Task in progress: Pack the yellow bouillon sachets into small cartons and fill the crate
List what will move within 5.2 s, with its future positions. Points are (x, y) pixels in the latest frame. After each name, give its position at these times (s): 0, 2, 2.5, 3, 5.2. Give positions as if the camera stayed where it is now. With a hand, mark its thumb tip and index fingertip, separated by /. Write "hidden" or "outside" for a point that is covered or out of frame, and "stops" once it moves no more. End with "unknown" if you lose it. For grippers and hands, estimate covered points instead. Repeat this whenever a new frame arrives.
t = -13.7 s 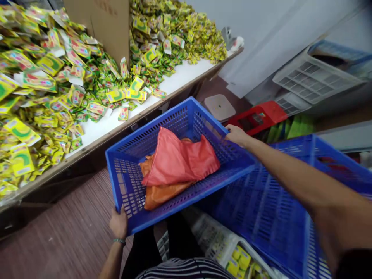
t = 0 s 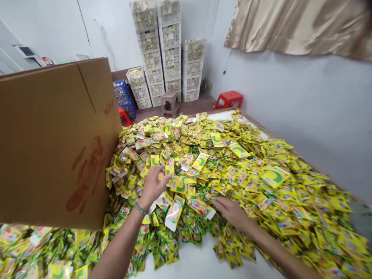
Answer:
left hand: (169, 174)/(166, 168) outside outside outside (225, 92)/(220, 97)

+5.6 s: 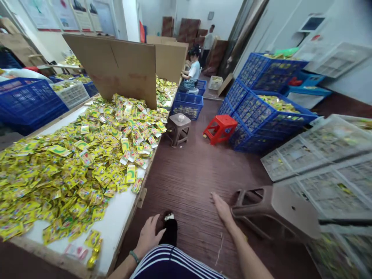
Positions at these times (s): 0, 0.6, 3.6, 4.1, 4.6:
heap of small yellow cartons: (134, 132) (134, 132) (124, 117) (112, 110) (98, 103)
left hand: (162, 229)/(160, 214) (177, 154)/(167, 148) (137, 124)/(122, 129) unknown

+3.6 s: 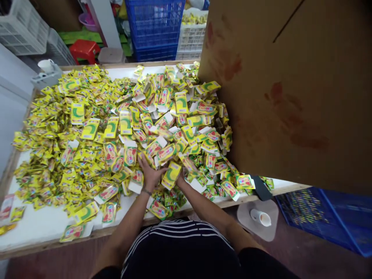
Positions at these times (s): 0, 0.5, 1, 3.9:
heap of small yellow cartons: (166, 139) (158, 118) (150, 95) (150, 95)

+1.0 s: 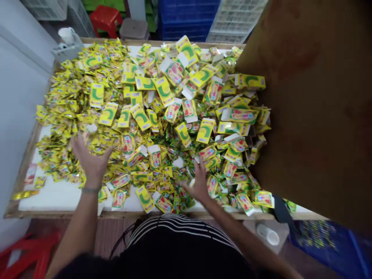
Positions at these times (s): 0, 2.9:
left hand: (119, 149)/(84, 136) (125, 154)/(111, 142)
right hand: (182, 180)/(196, 160) (134, 156)/(131, 158)

